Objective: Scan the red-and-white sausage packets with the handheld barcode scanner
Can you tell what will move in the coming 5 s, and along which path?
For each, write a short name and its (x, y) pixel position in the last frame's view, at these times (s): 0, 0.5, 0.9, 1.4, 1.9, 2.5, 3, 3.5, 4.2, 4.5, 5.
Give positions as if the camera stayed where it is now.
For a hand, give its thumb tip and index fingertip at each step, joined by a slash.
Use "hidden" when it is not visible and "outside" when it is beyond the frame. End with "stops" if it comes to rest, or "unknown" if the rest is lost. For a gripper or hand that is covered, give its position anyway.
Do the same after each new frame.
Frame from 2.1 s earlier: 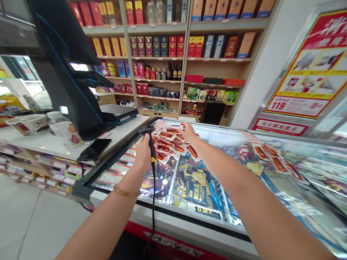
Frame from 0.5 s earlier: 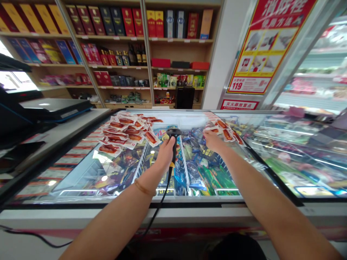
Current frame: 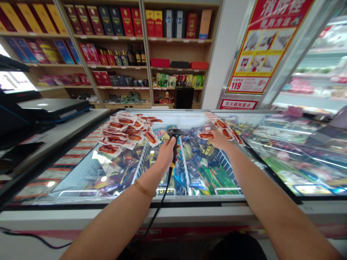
black handheld barcode scanner: (173, 140) (183, 138) (186, 138) (179, 137) (92, 124) (120, 124) (171, 133) (174, 137) (178, 137) (181, 137) (182, 137)
red-and-white sausage packet: (206, 135) (207, 126) (206, 124) (202, 128) (141, 111) (150, 120) hidden hidden hidden hidden hidden
red-and-white sausage packet: (227, 134) (227, 134) (227, 134) (227, 134) (227, 134) (227, 134) (215, 136) (203, 138) (201, 132) (202, 126) (201, 124)
left hand: (177, 136)/(177, 143) (185, 140)/(185, 145) (188, 141)/(187, 145) (182, 135)/(182, 141) (90, 118)/(101, 127) (119, 119)/(127, 128) (174, 130)/(174, 136) (178, 136)/(177, 142) (181, 140)/(180, 142) (183, 141)/(183, 143) (183, 142)/(183, 144)
right hand: (209, 138)/(208, 132) (208, 130)/(208, 124) (206, 129)/(207, 123) (203, 130)/(204, 124) (140, 114)/(143, 109) (158, 118)/(158, 116) (215, 136)/(218, 135) (207, 130)/(206, 130) (203, 135)/(204, 129) (205, 130)/(205, 123) (204, 128)/(205, 122)

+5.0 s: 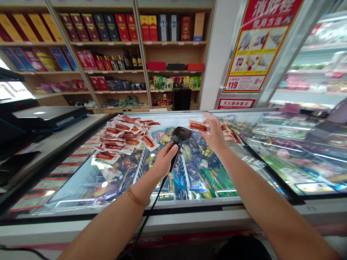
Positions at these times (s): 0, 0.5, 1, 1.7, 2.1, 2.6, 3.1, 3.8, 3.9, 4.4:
black handheld barcode scanner: (179, 141) (177, 140) (93, 133) (129, 135) (167, 143) (166, 145) (170, 145) (173, 144) stops
red-and-white sausage packet: (198, 126) (196, 127) (137, 118) hidden hidden hidden hidden hidden hidden hidden
red-and-white sausage packet: hidden hidden (209, 126) (209, 126) hidden hidden hidden (192, 131) stops
left hand: (180, 145)/(180, 147) (180, 144)/(179, 147) (89, 126)/(99, 135) (127, 129)/(134, 137) (169, 140)/(169, 148) (169, 143)/(169, 150) (172, 146)/(173, 151) (173, 149)/(175, 150) stops
right hand: (202, 130)/(202, 124) (200, 132)/(200, 125) (144, 120)/(142, 116) (168, 127)/(169, 123) (211, 131)/(213, 127) unknown

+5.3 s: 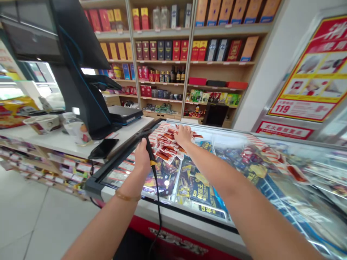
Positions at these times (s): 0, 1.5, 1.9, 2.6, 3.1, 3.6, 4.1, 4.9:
black handheld barcode scanner: (146, 142) (232, 159) (239, 162) (250, 165) (249, 165) (190, 137) (153, 139) (227, 155)
red-and-white sausage packet: (297, 173) (259, 164) (263, 162) (268, 156) (267, 156) (234, 137) (181, 131) hidden
left hand: (145, 137)/(151, 142) (238, 159)/(232, 164) (245, 164)/(238, 168) (254, 170)/(247, 172) (253, 170)/(246, 172) (192, 133)/(193, 140) (153, 135)/(157, 141) (232, 154)/(229, 160)
right hand: (176, 133)/(177, 129) (261, 168)/(261, 162) (263, 167)/(266, 163) (267, 160)/(270, 157) (266, 161)/(269, 157) (234, 141)/(236, 137) (181, 131)/(182, 129) (269, 156)/(273, 152)

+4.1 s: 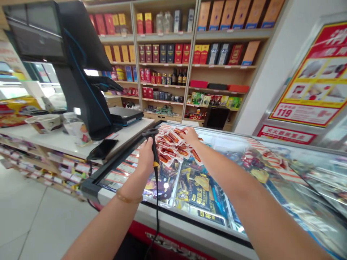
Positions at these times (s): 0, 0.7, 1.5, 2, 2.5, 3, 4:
black handheld barcode scanner: (152, 141) (227, 158) (227, 165) (236, 165) (240, 167) (236, 166) (156, 142)
red-and-white sausage packet: (273, 160) (273, 160) (261, 161) (258, 163) (257, 159) (253, 158) (179, 132)
left hand: (152, 136)/(156, 143) (233, 158)/(229, 163) (233, 166)/(228, 170) (242, 169)/(235, 172) (243, 170)/(237, 173) (243, 170)/(235, 173) (157, 139)/(160, 145)
right hand: (181, 133)/(182, 131) (270, 161)/(274, 157) (262, 164)/(257, 156) (259, 165)/(256, 160) (256, 161)/(254, 155) (255, 162)/(251, 155) (178, 135)/(181, 130)

